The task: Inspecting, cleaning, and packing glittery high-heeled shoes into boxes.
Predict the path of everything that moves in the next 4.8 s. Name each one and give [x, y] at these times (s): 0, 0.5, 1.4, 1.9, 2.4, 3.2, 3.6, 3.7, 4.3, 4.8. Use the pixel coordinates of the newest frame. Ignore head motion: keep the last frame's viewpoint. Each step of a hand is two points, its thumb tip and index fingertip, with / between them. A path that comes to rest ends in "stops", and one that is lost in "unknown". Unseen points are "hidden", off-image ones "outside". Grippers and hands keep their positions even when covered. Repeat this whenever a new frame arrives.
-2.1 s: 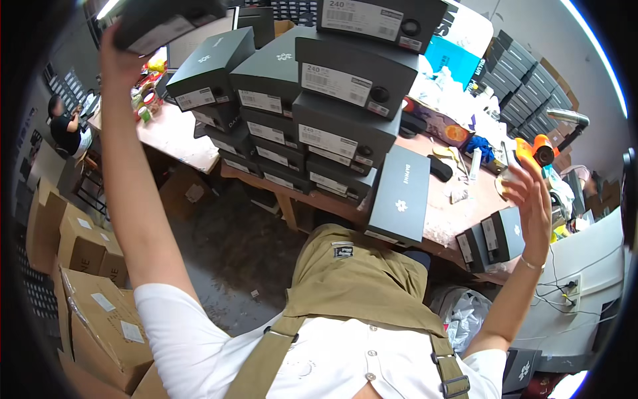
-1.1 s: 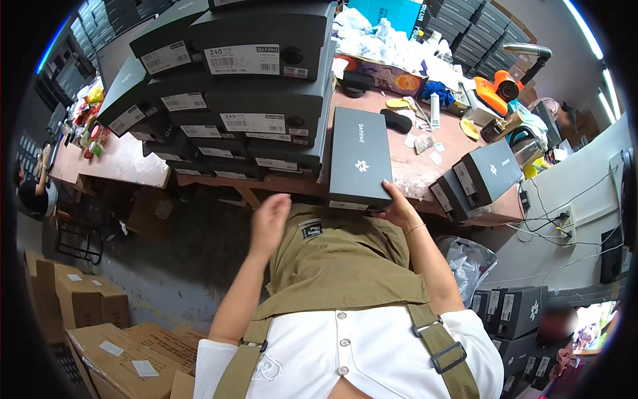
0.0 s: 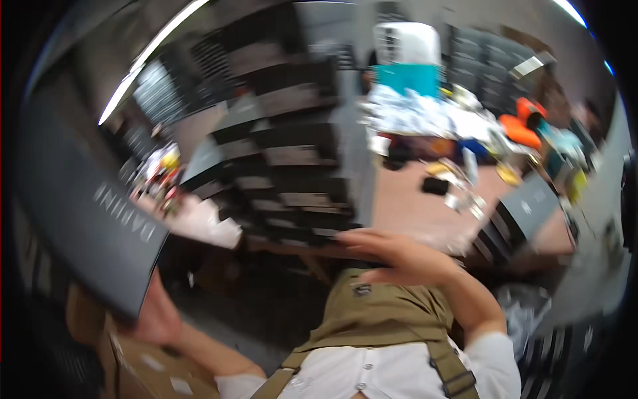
dark grey Daphne shoebox: [90, 204] [164, 96] [229, 107] [229, 107] [229, 107] hidden hidden hidden hidden hidden
dark grey Daphne shoebox with white interior: [525, 207] [525, 207] [525, 207] [525, 207] [525, 207] [530, 223] [527, 217] [527, 223] [383, 199] [374, 207]
dark grey Daphne shoebox: [490, 242] [490, 242] [490, 242] [490, 242] [490, 242] [490, 242] [493, 250] [500, 243] [409, 211] [400, 240]
dark grey shoebox lid: [531, 203] [531, 203] [531, 203] [531, 203] [531, 203] [534, 217] [530, 211] [530, 218] [387, 195] [376, 202]
left hand: [117, 330]/[102, 273] [130, 127]/[148, 115] [190, 170]/[196, 172] [213, 199]/[218, 201] [229, 205]/[227, 200] [419, 242]/[422, 246] [503, 204]/[504, 217] [505, 218]/[503, 223] [340, 239]/[349, 240] [345, 274]/[346, 279]
right hand: [363, 283]/[345, 235] [417, 251]/[411, 229] [406, 217]/[400, 211] [390, 193]/[389, 198] unknown

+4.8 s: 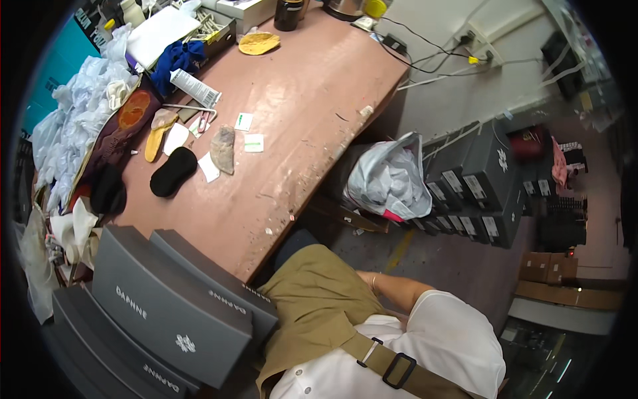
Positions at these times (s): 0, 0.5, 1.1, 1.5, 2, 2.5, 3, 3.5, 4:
grey plastic bag of waste paper: [387, 180] [387, 180] [387, 180] [387, 180] [387, 180] [401, 155] [398, 164] [380, 185] [381, 188]
left hand: [231, 336]/[234, 331] [227, 312]/[230, 309] [220, 301]/[219, 297] [219, 299]/[219, 298] [219, 292]/[218, 292] [228, 315]/[227, 315] [366, 215]/[338, 199] [361, 224]/[355, 234] [358, 230]/[355, 235]
right hand: [338, 277]/[336, 288] [354, 265]/[353, 273] [320, 216]/[317, 214] [323, 198]/[321, 192] [325, 199]/[324, 196] [384, 194]/[388, 181] [368, 224]/[367, 226] [339, 214]/[341, 197] [329, 214]/[327, 203]

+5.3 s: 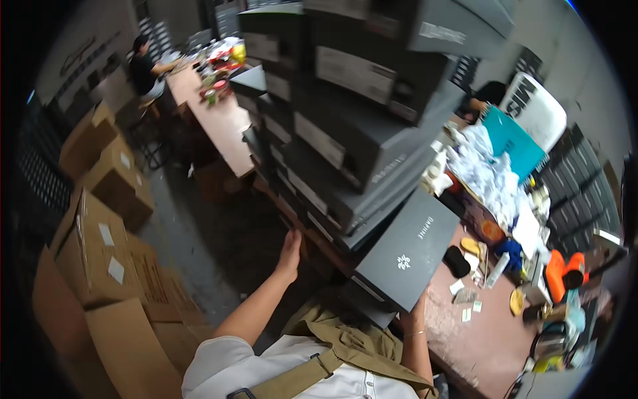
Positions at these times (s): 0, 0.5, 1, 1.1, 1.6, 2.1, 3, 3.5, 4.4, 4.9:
dark grey Daphne shoebox with white interior: [407, 251] [402, 248] [420, 269] [427, 302] [437, 334] [481, 296] stops
dark grey Daphne shoebox: [371, 306] [373, 280] [446, 274] [446, 274] [406, 281] [508, 283] hidden hidden hidden hidden
dark grey shoebox lid: [411, 247] [408, 243] [425, 268] [433, 302] [441, 333] [451, 350] [451, 350] [451, 350] [475, 278] [466, 259]
glittery silver high-heeled shoe: hidden hidden hidden hidden hidden hidden hidden hidden [446, 287] [419, 296]
white fabric shoe bag: hidden hidden hidden hidden hidden hidden hidden hidden [446, 287] [419, 295]
left hand: [298, 231]/[292, 230] [319, 254]/[317, 246] [370, 306]/[362, 297] [372, 347]/[371, 331] [357, 285]/[351, 272] [283, 285]/[316, 236] unknown
right hand: [428, 284]/[413, 274] [423, 283]/[410, 273] [427, 304]/[432, 289] [431, 343]/[435, 325] [437, 349]/[465, 342] [405, 398]/[475, 313] unknown

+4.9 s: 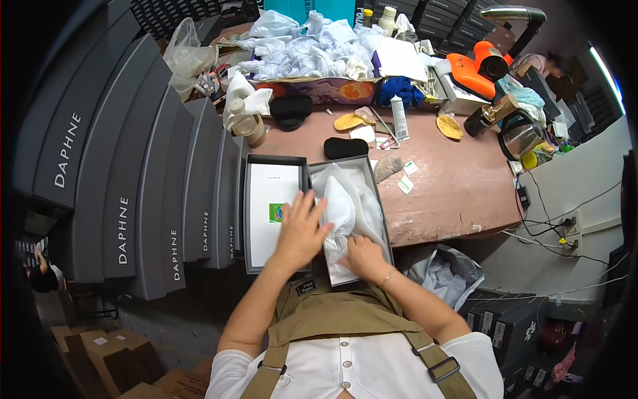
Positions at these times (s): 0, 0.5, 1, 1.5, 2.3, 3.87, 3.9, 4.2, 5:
glittery silver high-heeled shoe: [337, 217] [325, 240] [315, 221] [382, 250] [410, 203] [317, 280] [318, 279] [337, 280] [372, 256]
white fabric shoe bag: [337, 217] [325, 240] [290, 237] [303, 250] [305, 222] [283, 199] stops
thin white tissue wrap: hidden hidden hidden hidden [381, 175] [277, 230] [278, 231] [377, 214] [440, 287]
left hand: [327, 227]/[322, 199] [297, 233]/[292, 211] [242, 219]/[260, 205] [183, 245]/[206, 231] [304, 256]/[308, 249] [297, 246]/[331, 246] [297, 246]/[331, 246] [322, 251]/[356, 259] [336, 234]/[368, 232]
right hand: [339, 257]/[352, 246] [349, 271]/[345, 255] [322, 320]/[313, 301] [421, 255]/[410, 235] [430, 232]/[435, 214] [326, 234]/[315, 207] [327, 243]/[312, 227] [423, 203]/[422, 198] [362, 289]/[361, 251]

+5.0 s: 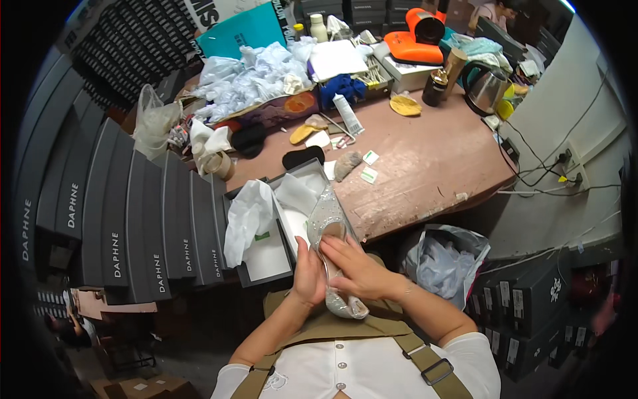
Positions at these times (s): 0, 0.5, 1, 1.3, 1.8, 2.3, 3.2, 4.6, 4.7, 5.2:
glittery silver high-heeled shoe: [334, 249] [299, 274] [299, 271] [293, 275] [294, 299] [293, 304] [292, 288] [275, 262] [274, 264] [290, 258]
left hand: [296, 236]/[331, 228] [250, 250]/[277, 239] [258, 285]/[288, 265] [275, 271]/[295, 264] [285, 282]/[302, 286] [285, 288]/[302, 295] [280, 292]/[278, 280] [273, 241]/[301, 226] [271, 240]/[299, 225] [254, 248]/[294, 241]
right hand: [331, 283]/[322, 247] [273, 299]/[274, 261] [269, 297]/[279, 261] [302, 303]/[292, 292] [313, 272]/[307, 246] [313, 279]/[305, 253] [313, 276]/[302, 256] [298, 298]/[292, 289] [293, 300]/[286, 291] [300, 261]/[295, 261]

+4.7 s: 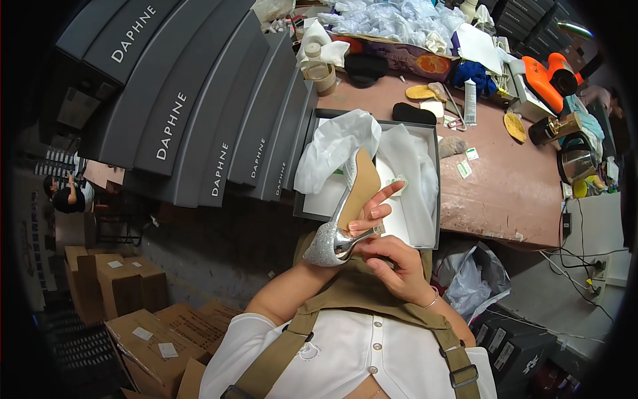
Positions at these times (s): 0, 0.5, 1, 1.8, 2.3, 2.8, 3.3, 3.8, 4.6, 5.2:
glittery silver high-heeled shoe: [347, 209] [427, 186] [382, 49] [416, 100] [352, 127] [339, 151] stops
glittery silver high-heeled shoe: [414, 176] [414, 176] [414, 176] [414, 176] [414, 176] [405, 179] [431, 139] [398, 139] [491, 182] [400, 201]
white fabric shoe bag: [412, 173] [412, 173] [412, 173] [412, 173] [412, 173] [404, 176] [431, 139] [399, 139] [368, 172] [441, 161]
black oval sponge: [415, 114] [415, 114] [409, 117] [406, 199] [459, 120] [463, 127] stops
left hand: [367, 185]/[403, 184] [344, 185]/[382, 196] [354, 134]/[370, 135] [333, 148]/[370, 159] [335, 156]/[328, 144] [387, 205]/[399, 179] [404, 201]/[406, 172] [360, 181]/[379, 181] [291, 178]/[293, 174] [378, 171]/[411, 182]
right hand: [367, 262]/[365, 249] [397, 225]/[391, 222] [417, 128]/[414, 116] [401, 223]/[390, 201] [450, 141]/[447, 127] [413, 168]/[410, 151] [452, 125]/[449, 120] [422, 169]/[429, 174] [522, 183]/[518, 176] [422, 222]/[425, 199]

